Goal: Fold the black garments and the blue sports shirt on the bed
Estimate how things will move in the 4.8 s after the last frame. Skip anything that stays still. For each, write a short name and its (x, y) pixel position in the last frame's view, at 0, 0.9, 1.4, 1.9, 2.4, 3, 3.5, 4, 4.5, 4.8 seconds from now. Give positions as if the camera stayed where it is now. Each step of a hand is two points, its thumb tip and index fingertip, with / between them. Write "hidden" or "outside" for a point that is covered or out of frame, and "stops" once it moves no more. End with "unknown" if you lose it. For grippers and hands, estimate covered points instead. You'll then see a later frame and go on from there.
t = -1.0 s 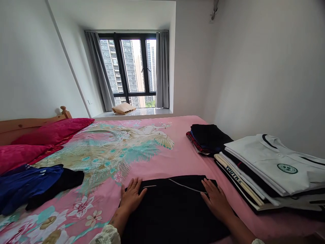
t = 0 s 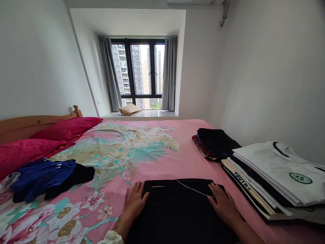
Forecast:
black shorts with white piping: (178, 211) (178, 210) (184, 208) (181, 210) (175, 213) (180, 214) (186, 219) (180, 214) (189, 218) (180, 214)
left hand: (147, 193)/(143, 183) (147, 193)/(143, 183) (161, 194)/(161, 181) (151, 206)/(148, 190) unknown
right hand: (209, 196)/(209, 186) (202, 193)/(206, 182) (202, 192)/(206, 181) (202, 192)/(206, 182) (179, 195)/(181, 184) (203, 207)/(205, 191) unknown

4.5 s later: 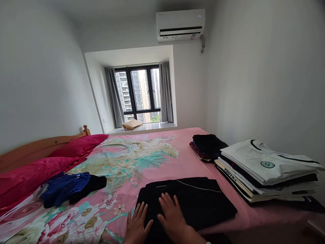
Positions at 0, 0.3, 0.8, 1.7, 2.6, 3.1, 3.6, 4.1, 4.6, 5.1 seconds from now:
black shorts with white piping: (187, 205) (180, 204) (181, 205) (182, 204) (181, 207) (185, 204) (181, 206) (178, 203) (179, 201) (178, 204)
left hand: (151, 221)/(147, 206) (151, 220)/(147, 206) (151, 220)/(147, 205) (172, 211)/(168, 197) (151, 226)/(146, 210) (151, 227)/(146, 210) (151, 226)/(146, 210) (155, 221)/(151, 207) (185, 230)/(181, 208) (143, 229)/(142, 214)
right hand: (160, 215)/(160, 199) (182, 216)/(181, 201) (214, 207)/(214, 194) (214, 206)/(214, 194) (214, 206)/(214, 194) (158, 228)/(156, 209) (213, 207)/(211, 194) (214, 205)/(214, 194) stops

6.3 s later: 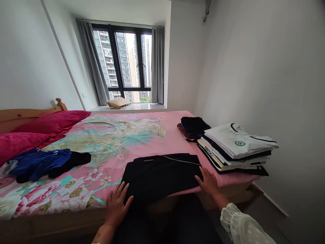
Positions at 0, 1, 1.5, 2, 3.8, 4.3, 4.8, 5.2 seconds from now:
black shorts with white piping: (162, 175) (161, 178) (162, 177) (161, 177) (158, 179) (153, 177) (144, 181) (143, 183)
left hand: (130, 195)/(128, 184) (148, 201)/(147, 201) (154, 199)/(152, 203) (157, 196)/(155, 204) unknown
right hand: (198, 175)/(200, 166) (198, 169)/(204, 168) (199, 168)/(200, 171) (198, 165)/(197, 165) (191, 161)/(194, 165) (182, 168)/(184, 165) (171, 185)/(170, 176) (165, 181)/(159, 178)

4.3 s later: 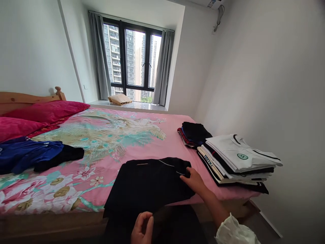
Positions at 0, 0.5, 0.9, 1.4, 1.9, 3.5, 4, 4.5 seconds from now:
black shorts with white piping: (150, 183) (140, 187) (138, 189) (137, 188) (138, 187) hidden (163, 171) (161, 173)
right hand: (182, 177)/(183, 174) (169, 196)/(169, 185) (162, 190)/(156, 185) (157, 198)/(151, 192) (160, 199)/(153, 191) unknown

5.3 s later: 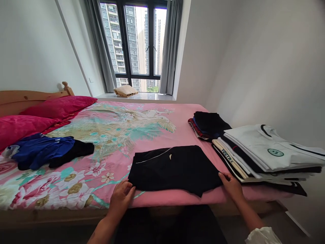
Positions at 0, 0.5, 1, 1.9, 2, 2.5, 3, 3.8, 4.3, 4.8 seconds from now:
left hand: (135, 187)/(132, 189) (139, 184)/(134, 184) (137, 182)/(132, 188) (135, 186)/(130, 192) (134, 186)/(129, 192) (132, 187)/(128, 185) (134, 187)/(130, 187) (135, 194)/(135, 192) (134, 193)/(133, 197) (133, 192)/(131, 191)

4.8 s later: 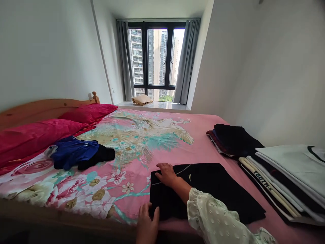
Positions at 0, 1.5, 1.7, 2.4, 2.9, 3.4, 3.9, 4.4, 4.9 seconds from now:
black shorts with white piping: (206, 186) (193, 191) (193, 190) (192, 190) (190, 140) (190, 175) (195, 188) stops
right hand: (157, 174)/(156, 167) (227, 169)/(226, 164) (218, 165)/(211, 158) (213, 168)/(214, 164) (237, 143)/(231, 141) (244, 199)/(233, 194) (239, 203)/(231, 199) (212, 196)/(207, 194) (198, 185)/(193, 182)

